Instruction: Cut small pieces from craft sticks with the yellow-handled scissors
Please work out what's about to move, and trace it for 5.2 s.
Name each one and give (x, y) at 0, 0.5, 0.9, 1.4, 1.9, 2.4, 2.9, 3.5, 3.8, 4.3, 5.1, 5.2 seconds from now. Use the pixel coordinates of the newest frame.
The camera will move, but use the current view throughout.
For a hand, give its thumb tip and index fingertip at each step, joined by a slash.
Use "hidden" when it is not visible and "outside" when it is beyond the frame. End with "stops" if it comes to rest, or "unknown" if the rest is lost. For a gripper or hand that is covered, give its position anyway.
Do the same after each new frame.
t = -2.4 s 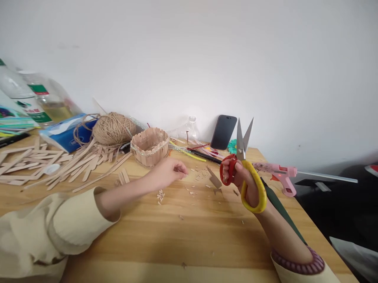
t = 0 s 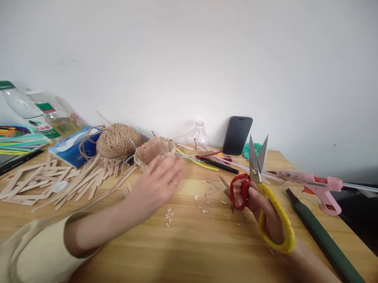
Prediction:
yellow and red handled scissors: (258, 184) (258, 182) (258, 182) (256, 177) (258, 182) (308, 183) (260, 171) (213, 192) (213, 193) (212, 193) (214, 199) (214, 198)
craft stick basket: (154, 151) (152, 160) (151, 169) (171, 146) (167, 146) stops
small craft stick piece: (196, 197) (196, 197) (196, 197) (196, 197) (196, 197) (196, 198) (196, 174) (190, 157) (191, 159) (191, 164) (195, 168) (195, 167)
right hand: (247, 185)/(237, 188) (249, 184)/(238, 187) (249, 181)/(238, 187) (246, 179)/(238, 189) (252, 185)/(238, 187) (290, 181)/(271, 180) (247, 176)/(235, 176) (200, 200)/(200, 197) (198, 200)/(199, 195) (197, 203)/(201, 199) (198, 208)/(209, 202) (197, 208)/(210, 204)

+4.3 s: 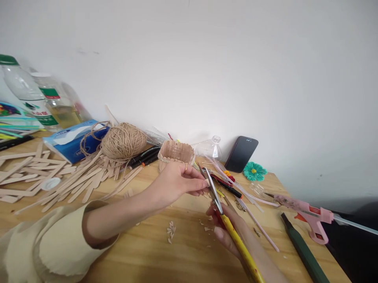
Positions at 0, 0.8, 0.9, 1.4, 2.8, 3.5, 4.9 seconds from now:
yellow and red handled scissors: (222, 215) (224, 221) (224, 221) (225, 219) (221, 216) (210, 216) (211, 212)
small craft stick piece: (207, 183) (214, 189) (214, 189) (213, 188) hidden hidden (196, 184)
left hand: (210, 183)/(207, 185) (214, 190)/(211, 192) (215, 190)/(212, 192) (217, 189)/(212, 190) (179, 190)/(184, 193) (196, 188)/(195, 195) (200, 187)/(194, 185)
right hand: (210, 225)/(207, 217) (208, 229)/(217, 223) (208, 229)/(219, 226) (213, 228)/(220, 233) (217, 220)/(229, 224) (218, 224)/(222, 221) (203, 228)/(198, 223)

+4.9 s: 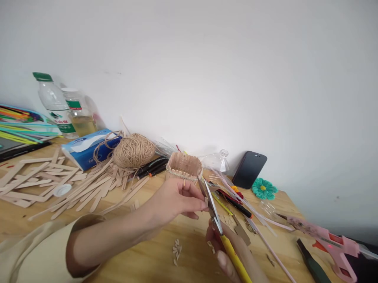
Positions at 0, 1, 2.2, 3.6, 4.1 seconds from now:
yellow and red handled scissors: (221, 233) (259, 236) (259, 236) (225, 242) (223, 240)
small craft stick piece: (207, 201) (215, 232) (218, 236) (212, 207) (212, 208)
left hand: (211, 205)/(204, 203) (217, 235)/(218, 230) (226, 241)/(220, 242) (216, 210)/(208, 209) (216, 211)/(209, 212)
right hand: (214, 251)/(206, 244) (213, 234)/(224, 233) (218, 232)/(226, 235) (215, 269)/(208, 248) (212, 262)/(207, 246)

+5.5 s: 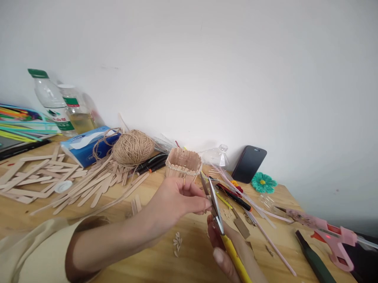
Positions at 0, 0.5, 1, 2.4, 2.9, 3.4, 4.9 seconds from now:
small craft stick piece: (209, 200) (208, 201) (206, 198) (208, 196) (209, 196) (208, 196) (202, 189)
left hand: (212, 204)/(206, 204) (210, 206)/(205, 205) (207, 201)/(204, 201) (209, 198)/(205, 197) (209, 197)/(206, 197) (210, 197)/(205, 197) (202, 190)/(199, 190)
right hand: (215, 253)/(209, 245) (214, 252)/(214, 245) (210, 241)/(221, 248) (216, 252)/(209, 248) (216, 249)/(208, 243) (213, 246)/(212, 244) (214, 240)/(224, 249)

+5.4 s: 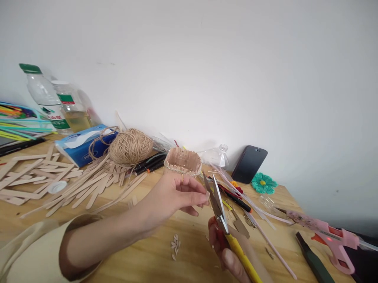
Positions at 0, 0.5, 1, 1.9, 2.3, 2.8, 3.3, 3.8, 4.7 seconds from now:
yellow and red handled scissors: (227, 233) (236, 229) (234, 228) (232, 223) (228, 233) (227, 234) (237, 225) (230, 230) (223, 234)
small craft stick piece: (208, 195) (209, 197) (206, 193) (206, 199) (208, 198) (205, 197) (208, 194) (208, 193) (210, 203)
left hand: (212, 198)/(206, 195) (214, 198)/(206, 198) (210, 192)/(206, 187) (209, 200)/(206, 195) (210, 197)/(204, 194) (206, 197)/(201, 194) (208, 192)/(206, 192) (210, 192)/(206, 187) (213, 203)/(207, 202)
right hand: (218, 252)/(211, 248) (229, 239)/(223, 254) (214, 229)/(222, 229) (223, 224)/(239, 227) (211, 240)/(224, 242) (207, 242)/(225, 250) (227, 232)/(236, 255) (220, 244)/(220, 249) (215, 254)/(206, 244)

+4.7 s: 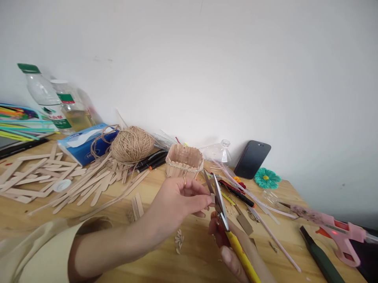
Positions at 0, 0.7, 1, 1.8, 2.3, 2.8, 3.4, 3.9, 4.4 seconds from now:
yellow and red handled scissors: (227, 229) (227, 230) (228, 232) (226, 230) (225, 229) (234, 217) (235, 216) (235, 218) (237, 219)
small craft stick piece: (213, 198) (212, 199) (213, 200) (210, 200) (205, 199) (208, 195) (207, 200) stops
left hand: (216, 199)/(210, 198) (212, 201)/(208, 202) (213, 202)/(209, 203) (208, 202)/(207, 204) (204, 200)/(203, 201) (209, 194)/(205, 192) (208, 198)/(208, 195) stops

